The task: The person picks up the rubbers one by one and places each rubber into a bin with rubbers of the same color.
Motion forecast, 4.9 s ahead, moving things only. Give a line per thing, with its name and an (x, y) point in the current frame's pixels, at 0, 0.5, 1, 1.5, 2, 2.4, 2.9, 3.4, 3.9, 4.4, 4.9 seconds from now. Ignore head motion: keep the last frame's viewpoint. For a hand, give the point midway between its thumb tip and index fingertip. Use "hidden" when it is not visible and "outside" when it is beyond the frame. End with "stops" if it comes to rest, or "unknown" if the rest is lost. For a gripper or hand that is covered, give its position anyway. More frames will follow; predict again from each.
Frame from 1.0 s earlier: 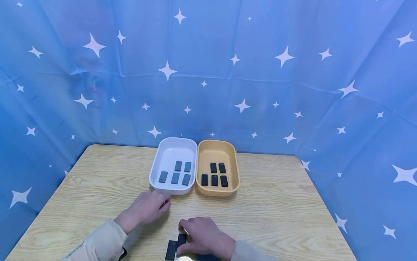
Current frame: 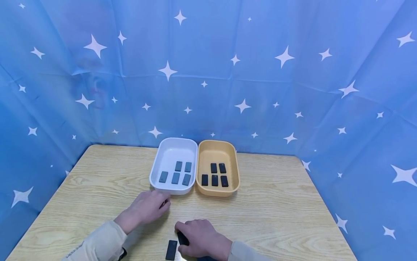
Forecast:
black rectangular rubber: (182, 239) (180, 240) (181, 236) (189, 219) (196, 208) (202, 203) (205, 196) (210, 181) (210, 169) (207, 164) (205, 163)
right hand: (182, 242) (181, 245) (184, 238) (192, 219) (200, 209) (205, 204) (209, 196) (215, 183) (216, 172) (213, 169) (210, 168)

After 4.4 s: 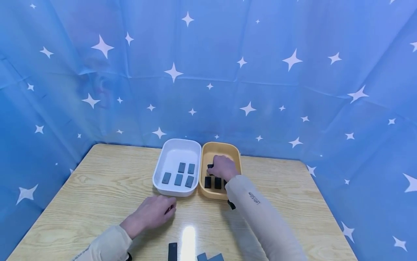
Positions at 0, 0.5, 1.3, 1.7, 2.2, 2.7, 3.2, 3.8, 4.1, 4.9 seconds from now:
left hand: (177, 210) (176, 210) (174, 211) (174, 212) (176, 214) (178, 215) (183, 217) (196, 224) (205, 232) outside
right hand: (217, 171) (214, 170) (214, 167) (219, 169) (223, 175) (223, 181) (223, 189) (224, 199) (226, 205) (231, 210)

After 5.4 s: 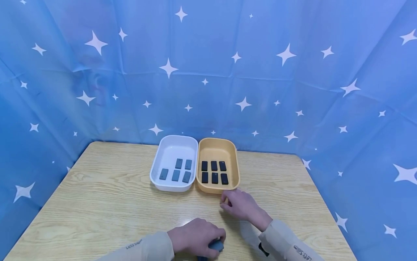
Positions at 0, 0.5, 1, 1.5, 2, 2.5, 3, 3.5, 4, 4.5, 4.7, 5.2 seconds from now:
blue-grey rectangular rubber: (216, 246) (211, 227) (205, 211) (195, 197) (182, 180) (174, 166) (173, 157) (172, 157) (171, 162) hidden hidden hidden
left hand: (225, 250) (221, 229) (214, 212) (205, 199) (190, 180) (181, 167) (178, 160) (175, 161) (174, 161) (172, 162) (172, 163) (171, 159)

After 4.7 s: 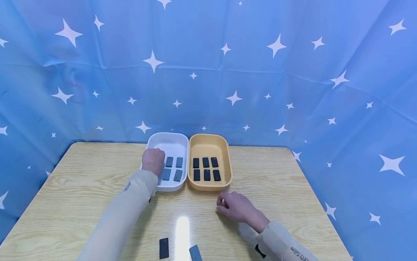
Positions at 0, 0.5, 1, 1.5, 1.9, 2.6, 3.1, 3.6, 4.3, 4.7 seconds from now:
black rectangular rubber: (164, 248) (164, 248) (164, 248) (164, 248) (164, 248) (164, 248) (164, 248) (162, 251) (165, 244) (168, 239)
left hand: (162, 162) (160, 158) (160, 161) (157, 165) (159, 173) (159, 181) (157, 182) (158, 183) stops
right hand: (224, 208) (223, 209) (219, 210) (215, 212) (207, 216) (177, 229) (164, 238) (163, 243) (167, 237) (170, 234)

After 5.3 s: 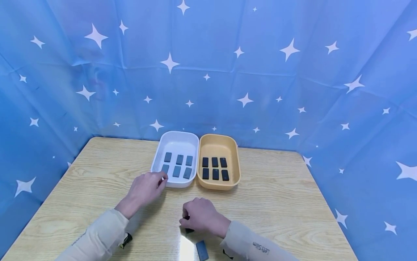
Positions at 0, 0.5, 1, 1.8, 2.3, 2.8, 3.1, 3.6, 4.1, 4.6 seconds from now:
black rectangular rubber: (188, 225) (200, 211) (209, 199) (217, 175) (215, 168) (210, 160) (210, 156) (206, 153) stops
left hand: (171, 181) (173, 182) (180, 190) (182, 202) (184, 206) (186, 206) (187, 206) (184, 206) stops
right hand: (188, 222) (199, 209) (208, 196) (217, 172) (217, 166) (213, 158) (213, 155) (209, 152) (209, 150) (212, 148)

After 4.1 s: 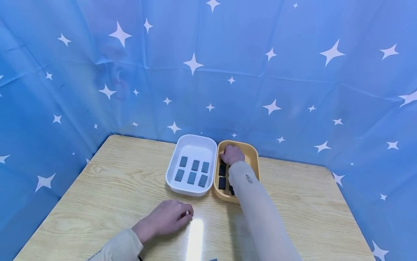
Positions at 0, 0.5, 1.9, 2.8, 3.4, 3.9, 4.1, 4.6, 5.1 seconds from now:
blue-grey rectangular rubber: (214, 260) (214, 260) (214, 260) (214, 260) outside outside outside (216, 260) (213, 247)
left hand: (196, 218) (197, 219) (214, 240) outside outside outside outside outside (218, 255)
right hand: (228, 157) (231, 155) (252, 165) (280, 183) (279, 200) (276, 202) (276, 202) stops

